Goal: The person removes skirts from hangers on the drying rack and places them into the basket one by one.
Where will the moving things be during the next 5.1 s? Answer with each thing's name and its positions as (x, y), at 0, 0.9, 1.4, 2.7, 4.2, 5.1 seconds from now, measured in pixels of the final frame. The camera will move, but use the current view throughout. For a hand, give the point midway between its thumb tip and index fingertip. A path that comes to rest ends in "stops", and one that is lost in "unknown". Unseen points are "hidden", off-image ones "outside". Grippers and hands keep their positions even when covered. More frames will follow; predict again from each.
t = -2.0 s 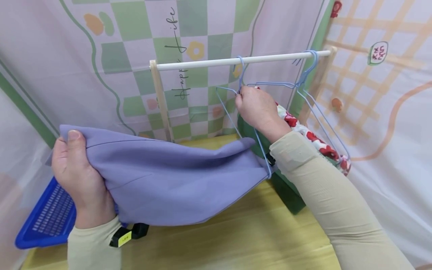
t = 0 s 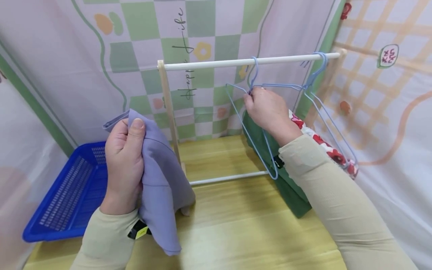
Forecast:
lavender skirt: (161, 180) (168, 179) (179, 183) (180, 189) (180, 188) (172, 182)
left hand: (152, 123) (177, 123) (189, 127) (197, 133) (193, 137) (179, 122)

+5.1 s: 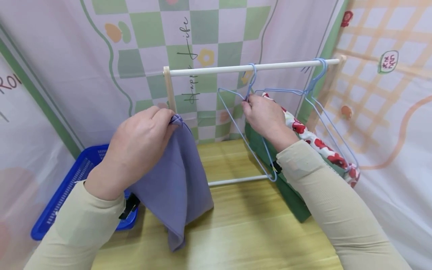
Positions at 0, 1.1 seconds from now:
left hand: (183, 125) (178, 105)

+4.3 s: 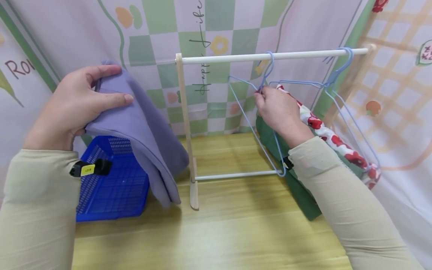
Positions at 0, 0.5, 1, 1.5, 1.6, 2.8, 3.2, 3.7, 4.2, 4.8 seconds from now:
lavender skirt: (140, 133) (130, 130) (117, 137) (109, 146) (109, 148) hidden (114, 167) (106, 180) (108, 180) (117, 182)
left hand: (137, 83) (116, 82) (89, 93) (71, 104) (67, 108) unknown

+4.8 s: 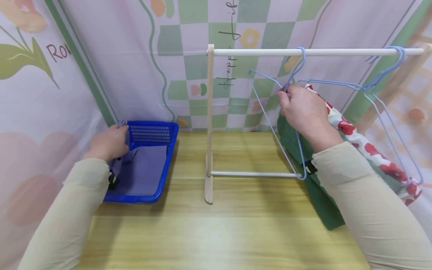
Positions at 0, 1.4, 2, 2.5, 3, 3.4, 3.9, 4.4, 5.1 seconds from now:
lavender skirt: (138, 171) (149, 172) (149, 165) (147, 159) (149, 158) (148, 157) (146, 164) (154, 178) (152, 182)
left hand: (136, 136) (167, 158) (170, 170) (170, 173) (170, 177) (171, 173) (172, 168) (173, 156) (202, 126)

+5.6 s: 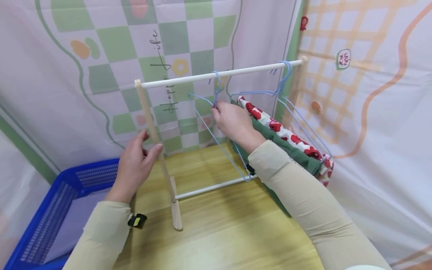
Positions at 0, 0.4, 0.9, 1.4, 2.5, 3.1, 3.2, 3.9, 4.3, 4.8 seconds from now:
blue wire hanger: (219, 129) (219, 129) (218, 129) (210, 132) (185, 139) (179, 141) (178, 141) (175, 143) (177, 142) (179, 142)
right hand: (224, 113) (224, 113) (223, 113) (216, 116) (189, 122) (182, 124) (180, 123) (176, 126) (179, 126) (180, 116)

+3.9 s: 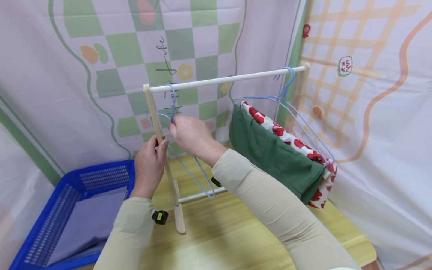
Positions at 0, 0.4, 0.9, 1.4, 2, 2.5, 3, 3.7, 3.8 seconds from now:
blue wire hanger: (180, 145) (182, 144) (183, 144) (189, 143) stops
right hand: (181, 128) (184, 128) (185, 118) (207, 105) (255, 96) (288, 93) (294, 102) (294, 108) (294, 109)

